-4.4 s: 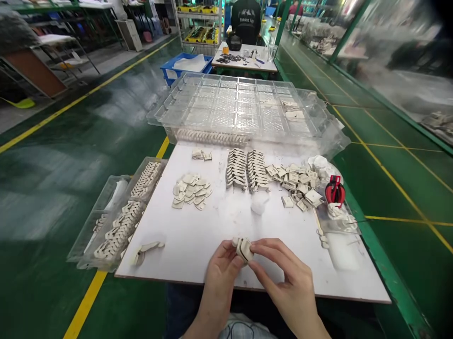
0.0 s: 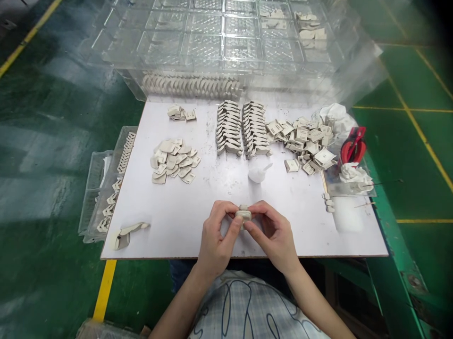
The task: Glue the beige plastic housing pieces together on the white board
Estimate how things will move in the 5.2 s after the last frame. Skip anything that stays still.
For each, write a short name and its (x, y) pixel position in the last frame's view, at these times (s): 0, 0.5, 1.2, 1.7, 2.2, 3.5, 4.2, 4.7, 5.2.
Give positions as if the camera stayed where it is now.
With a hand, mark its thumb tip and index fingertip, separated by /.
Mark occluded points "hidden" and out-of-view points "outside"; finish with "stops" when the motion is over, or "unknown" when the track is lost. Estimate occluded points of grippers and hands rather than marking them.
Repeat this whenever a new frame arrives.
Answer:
beige plastic housing body: (243, 213) (246, 213) (237, 210) (236, 209) (240, 213) (233, 214) stops
small crumpled white rag: (356, 176) (356, 176) (356, 176) (364, 172) hidden (251, 213) (384, 225) (364, 175) (363, 182)
left hand: (239, 215)/(242, 219) (241, 219)/(243, 219) (233, 211)/(229, 208) (236, 210)/(230, 205) (238, 214)/(237, 212) (232, 214)/(233, 216) (235, 211)/(233, 212) stops
right hand: (244, 221)/(244, 217) (247, 218)/(246, 217) (410, 194)/(400, 189) (387, 170)/(384, 172) unknown

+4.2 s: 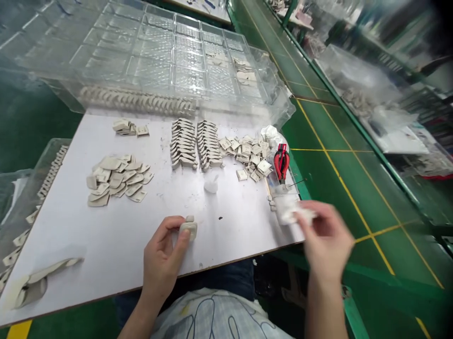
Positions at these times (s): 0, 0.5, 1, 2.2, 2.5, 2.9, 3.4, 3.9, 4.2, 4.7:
beige plastic housing body: (188, 229) (187, 227) (187, 227) (187, 241) (197, 257) (190, 263) (181, 248) (179, 242) stops
small beige plastic cover piece: (242, 174) (242, 174) (242, 174) (241, 187) (233, 227) (202, 243) (198, 233) (196, 227) stops
small crumpled white rag: (297, 216) (288, 180) (289, 185) stops
white glue bottle with nozzle: (211, 185) (211, 185) (211, 185) (211, 185) (211, 185) (211, 185) (221, 194) (248, 198) (239, 204) (237, 204)
left hand: (187, 225)/(187, 226) (186, 225)/(185, 225) (185, 227)/(185, 225) (184, 249)/(197, 231) (191, 266)/(216, 244) (178, 270)/(207, 260) (171, 243)/(193, 234) (164, 234)/(189, 229) (168, 237)/(192, 233) (166, 237)/(193, 233)
right hand: (288, 211)/(292, 206) (297, 181)/(291, 174) (329, 193)/(325, 181) (241, 195)/(242, 195) (227, 223)/(221, 221) (197, 245)/(191, 243) (215, 191)/(221, 193) (249, 183)/(246, 197) (227, 192)/(240, 213) (225, 192)/(237, 214)

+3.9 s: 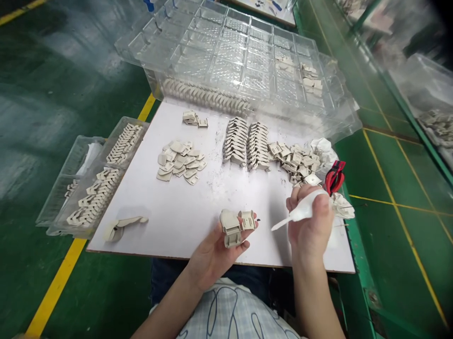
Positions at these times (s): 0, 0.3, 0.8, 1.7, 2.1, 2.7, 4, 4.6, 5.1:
beige plastic housing body: (231, 229) (232, 230) (233, 231) (233, 231) (233, 231) (232, 230) (255, 228) stops
small beige plastic cover piece: (247, 220) (249, 223) (250, 222) (250, 223) (249, 222) (249, 222) (270, 225) stops
thin metal rod: hidden hidden hidden hidden hidden hidden (396, 228) (296, 225) (362, 226)
white glue bottle with nozzle: (306, 207) (297, 211) (292, 210) (290, 211) (296, 211) (288, 188) (279, 189) stops
left hand: (222, 218)/(238, 220) (224, 221)/(242, 224) (224, 221)/(244, 225) (225, 222)/(245, 224) (225, 222)/(244, 224) (224, 221)/(241, 222) (244, 217)/(259, 218) stops
right hand: (322, 193)/(305, 206) (296, 197)/(296, 220) (290, 195)/(291, 220) (288, 197)/(288, 222) (295, 195)/(296, 222) (292, 190)/(284, 199) (378, 207)/(358, 217) (322, 214)/(310, 225) (435, 237)/(399, 243)

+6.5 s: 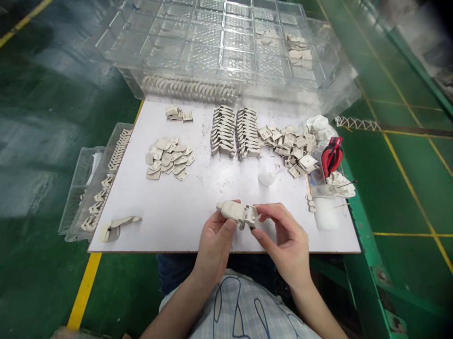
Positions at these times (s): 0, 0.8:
left hand: (233, 215)/(237, 205) (247, 222)/(240, 208)

